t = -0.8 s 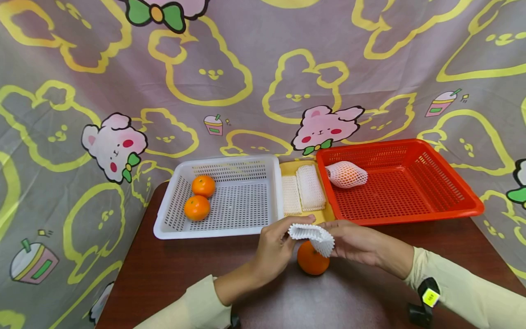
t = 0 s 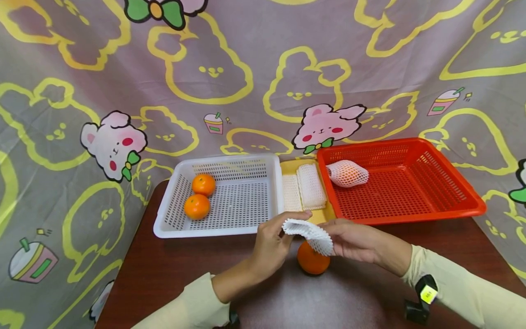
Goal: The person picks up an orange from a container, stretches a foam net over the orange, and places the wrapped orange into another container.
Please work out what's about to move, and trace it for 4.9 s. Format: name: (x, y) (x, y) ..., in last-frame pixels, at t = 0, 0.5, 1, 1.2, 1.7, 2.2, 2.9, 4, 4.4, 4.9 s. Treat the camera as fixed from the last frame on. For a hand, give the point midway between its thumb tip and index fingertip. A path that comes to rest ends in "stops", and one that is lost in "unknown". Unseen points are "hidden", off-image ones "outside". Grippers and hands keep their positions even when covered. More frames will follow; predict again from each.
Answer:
white foam net: (310, 235) (308, 229) (304, 228) (303, 229) (306, 227) (312, 221) (315, 238) (313, 253) (313, 257) (313, 260)
left hand: (305, 222) (304, 216) (307, 226) (307, 229) (299, 220) (291, 213) (294, 227) (294, 238) (293, 247) (299, 252)
right hand: (312, 233) (311, 227) (306, 225) (306, 226) (307, 224) (315, 217) (331, 211) (328, 232) (324, 241) (325, 244)

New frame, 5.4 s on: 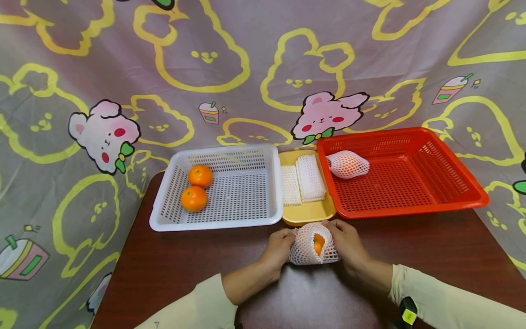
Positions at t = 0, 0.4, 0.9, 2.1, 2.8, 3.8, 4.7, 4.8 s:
orange: (313, 242) (315, 241) (317, 242) (308, 242) (309, 239) (319, 230) (324, 233) (326, 231)
white foam net: (313, 245) (315, 244) (317, 245) (308, 246) (308, 243) (318, 235) (323, 237) (325, 235)
left hand: (299, 237) (301, 233) (304, 234) (302, 231) (299, 230) (298, 229) (316, 234) (319, 232)
right hand: (322, 227) (323, 223) (323, 223) (321, 229) (313, 240) (325, 232) (328, 235) (331, 233)

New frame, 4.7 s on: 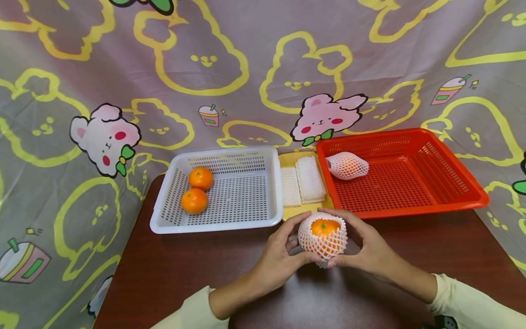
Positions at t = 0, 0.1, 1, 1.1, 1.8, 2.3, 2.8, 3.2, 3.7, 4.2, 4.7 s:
orange: (323, 234) (325, 232) (392, 148) (392, 148) (387, 162) (387, 161) (393, 161) stops
white foam net: (322, 239) (324, 237) (389, 149) (388, 148) (385, 162) (385, 161) (392, 161) stops
orange: (194, 201) (194, 201) (194, 201) (194, 201) (194, 201) (194, 201) (194, 201) (194, 201) (197, 200) (200, 200) (220, 185)
left hand: (316, 235) (318, 233) (354, 215) (357, 215) (352, 215) (353, 214) (269, 191) (182, 192) (189, 198) (196, 199) (218, 184)
right hand: (328, 236) (331, 234) (390, 148) (391, 147) (387, 161) (387, 159) (326, 151) (227, 176) (199, 195) (198, 198) (219, 185)

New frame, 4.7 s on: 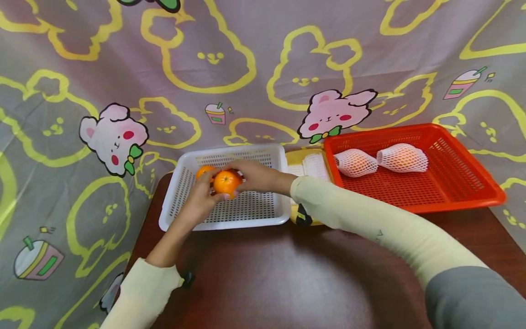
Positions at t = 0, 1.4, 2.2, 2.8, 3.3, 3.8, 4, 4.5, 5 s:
orange: (227, 184) (327, 260) (322, 254) stops
white foam net: (296, 171) (296, 171) (296, 171) (296, 171) (296, 171) (296, 186) (295, 187) (295, 184) (301, 172)
left hand: (225, 182) (324, 257) (321, 251) (320, 251) (320, 251) (320, 252) (321, 252) (321, 250) (322, 245)
right hand: (226, 183) (332, 258) (327, 252) (305, 212) (298, 193) (298, 185) (297, 185) (300, 180) (305, 170)

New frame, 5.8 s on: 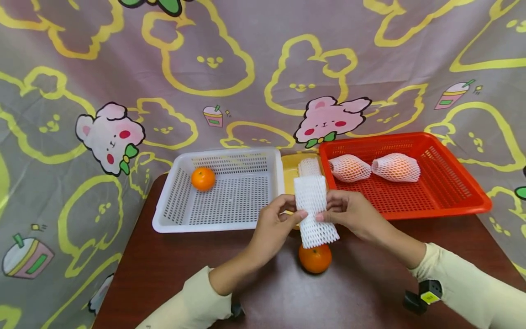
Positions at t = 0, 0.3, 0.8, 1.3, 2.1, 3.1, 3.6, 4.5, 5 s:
white foam net: (314, 211) (314, 217) (314, 223) (308, 226) (315, 234) (313, 228) (315, 223) (313, 254) (315, 254)
left hand: (306, 208) (307, 213) (305, 216) (306, 214) (313, 217) (305, 222) (290, 208) (290, 245) (295, 242)
right hand: (318, 214) (318, 219) (316, 226) (318, 224) (311, 230) (314, 222) (324, 213) (326, 239) (324, 238)

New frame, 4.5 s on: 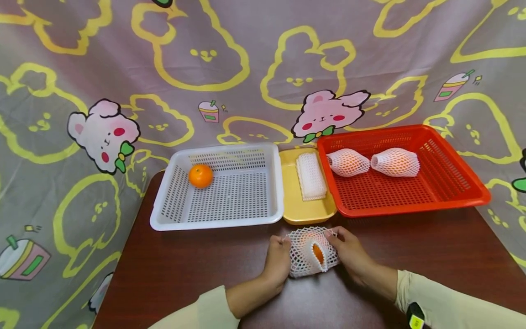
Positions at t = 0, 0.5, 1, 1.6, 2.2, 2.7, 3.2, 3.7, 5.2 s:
orange: (313, 249) (314, 254) (314, 250) (306, 244) (307, 238) (321, 220) (318, 215) (320, 215) (364, 182)
white foam net: (311, 251) (313, 251) (314, 252) (305, 248) (306, 245) (321, 230) (318, 224) (319, 224) (360, 182)
left hand: (289, 241) (294, 239) (300, 240) (297, 232) (297, 228) (296, 220) (311, 210) (311, 211) (349, 207)
right hand: (325, 235) (323, 235) (322, 230) (322, 232) (310, 239) (325, 222) (324, 214) (325, 214) (362, 181)

